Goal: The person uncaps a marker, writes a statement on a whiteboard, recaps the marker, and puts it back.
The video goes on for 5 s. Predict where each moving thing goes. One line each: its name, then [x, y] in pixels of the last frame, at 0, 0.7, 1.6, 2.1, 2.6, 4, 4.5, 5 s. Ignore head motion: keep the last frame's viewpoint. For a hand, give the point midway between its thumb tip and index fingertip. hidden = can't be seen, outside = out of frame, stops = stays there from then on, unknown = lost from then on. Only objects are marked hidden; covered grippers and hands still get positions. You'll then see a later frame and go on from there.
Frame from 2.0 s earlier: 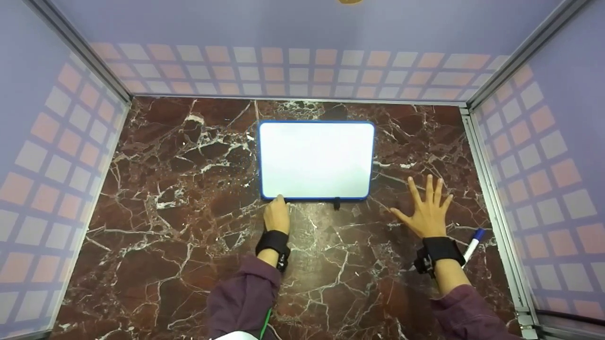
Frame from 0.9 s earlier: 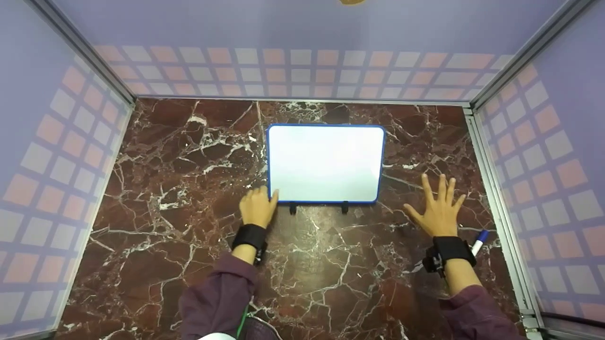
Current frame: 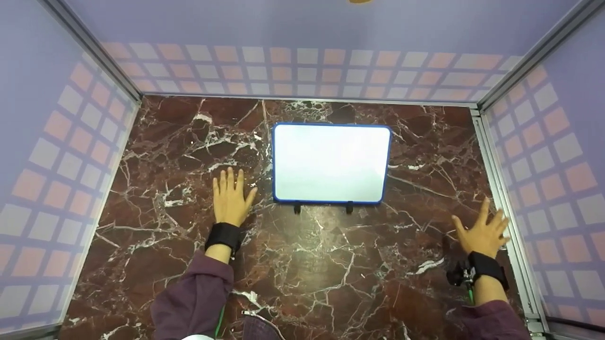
white marker with blue end: hidden hidden [461, 230] [434, 195] [402, 187] [344, 200] [339, 204] [334, 205]
blue marker cap: [489, 238] [489, 238] [461, 214] [424, 179] [389, 175] [328, 197] [322, 198] [317, 200]
left hand: [246, 176] [246, 179] [246, 178] [256, 172] [268, 169] [324, 189] [324, 200] [318, 204]
right hand: [467, 204] [480, 235] [457, 231] [433, 195] [399, 184] [340, 196] [335, 200] [332, 204]

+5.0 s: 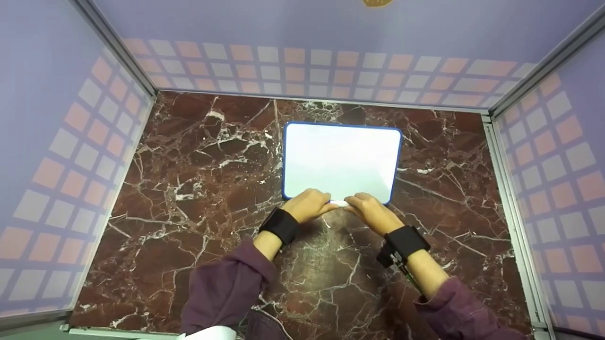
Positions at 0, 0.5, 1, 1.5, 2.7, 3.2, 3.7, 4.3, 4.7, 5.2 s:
white marker with blue end: [343, 203] [349, 200] [359, 192] [366, 183] [371, 182] [373, 184] [364, 184] [359, 181] [336, 175] [318, 171]
blue marker cap: [326, 198] [321, 199] [306, 200] [295, 204] [295, 226] stops
left hand: [327, 203] [317, 198] [301, 198] [292, 204] [292, 222] [291, 217] [283, 195] [278, 181] stops
right hand: [341, 203] [346, 199] [357, 191] [363, 181] [366, 175] [366, 175] [359, 176] [343, 169] [326, 169] [312, 165]

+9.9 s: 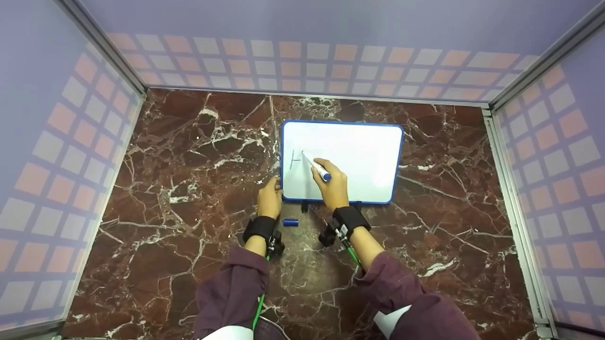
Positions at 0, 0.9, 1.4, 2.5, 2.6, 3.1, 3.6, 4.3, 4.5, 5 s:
white marker with blue end: [317, 166] [314, 178] [318, 175] [321, 173] [320, 174] [320, 179] [323, 178] [328, 171] stops
right hand: [310, 160] [308, 171] [312, 168] [314, 166] [314, 167] [314, 172] [317, 171] [321, 164] stops

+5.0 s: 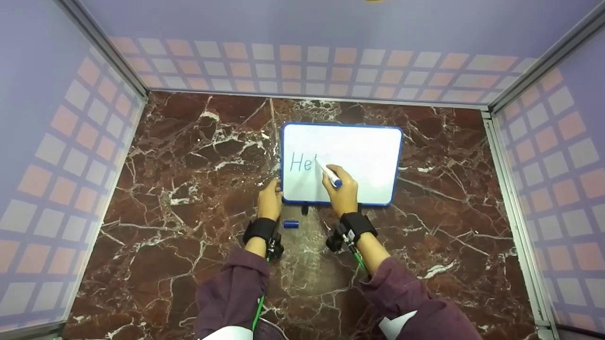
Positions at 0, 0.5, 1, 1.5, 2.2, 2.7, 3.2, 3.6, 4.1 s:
white marker with blue end: [329, 173] [327, 180] [333, 176] [336, 169] [334, 177] [334, 181] [338, 181] stops
right hand: [323, 166] [322, 174] [326, 169] [330, 162] [328, 170] [328, 175] [331, 174] stops

